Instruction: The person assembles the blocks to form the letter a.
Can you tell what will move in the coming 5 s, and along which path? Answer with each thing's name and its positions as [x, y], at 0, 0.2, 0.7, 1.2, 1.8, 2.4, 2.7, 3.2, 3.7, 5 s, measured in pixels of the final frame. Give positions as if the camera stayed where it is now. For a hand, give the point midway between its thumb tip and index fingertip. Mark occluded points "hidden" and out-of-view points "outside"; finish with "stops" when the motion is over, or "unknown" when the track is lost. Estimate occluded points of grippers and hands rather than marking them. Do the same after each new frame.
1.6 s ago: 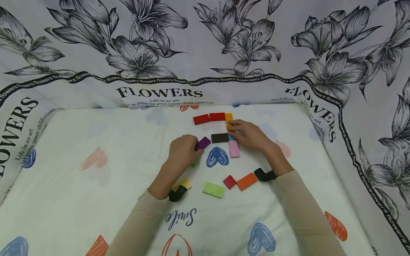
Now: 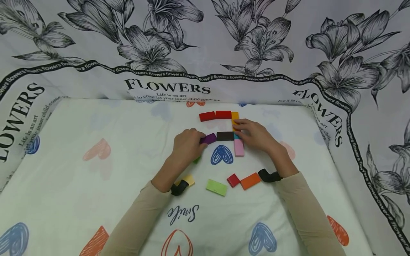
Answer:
green block: [196, 159] [196, 159] [196, 159] [193, 155] [189, 153] [195, 151] [196, 151] [198, 153] stops
left hand: [202, 142] [202, 142] [196, 140] [186, 151] [180, 156] [190, 160] [192, 161] [194, 162] [195, 163] [191, 156]

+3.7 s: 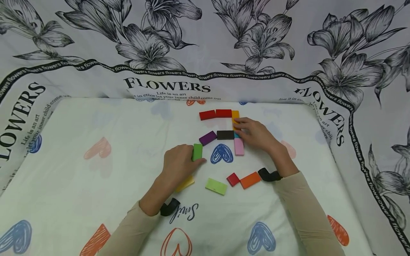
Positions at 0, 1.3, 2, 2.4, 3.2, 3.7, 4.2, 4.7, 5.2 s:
pale yellow block: [186, 183] [186, 183] [185, 182] [185, 182] [201, 175] [208, 174] [212, 172] [212, 170] [213, 169]
left hand: [195, 162] [190, 155] [182, 180] [176, 189] [190, 176] [198, 173] [202, 172] [203, 170] [204, 169]

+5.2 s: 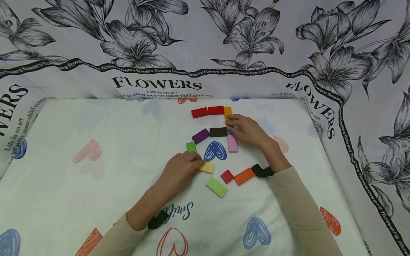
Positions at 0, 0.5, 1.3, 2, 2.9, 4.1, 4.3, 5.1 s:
green block: [191, 148] [191, 148] [194, 153] stops
orange block: [244, 176] [244, 176] [244, 176] [244, 176] [243, 178] [245, 171] [246, 167] [246, 164]
left hand: [198, 168] [197, 159] stops
right hand: [222, 126] [222, 126] [222, 126] [222, 130] [234, 171] [244, 174] [245, 171] [247, 168]

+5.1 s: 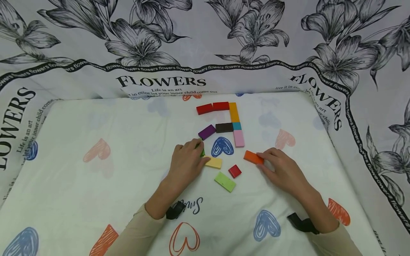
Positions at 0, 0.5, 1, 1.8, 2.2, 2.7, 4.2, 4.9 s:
small red square block: [234, 171] [234, 171] [234, 171] [235, 171] [238, 161] [239, 153] stops
right hand: [254, 162] [254, 162] [236, 175] [231, 174] [234, 164] [235, 155] [239, 155] [225, 182]

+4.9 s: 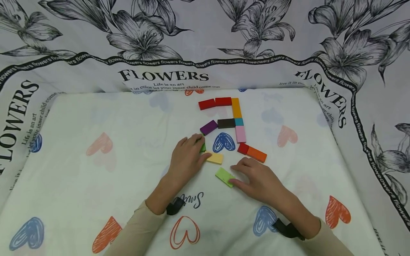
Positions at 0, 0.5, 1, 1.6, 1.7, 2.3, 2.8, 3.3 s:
light green block: [226, 177] [227, 176] [232, 169] [230, 160] stops
right hand: [226, 178] [227, 181] [232, 172] [230, 160] [230, 159] [232, 157] [232, 157] [234, 149]

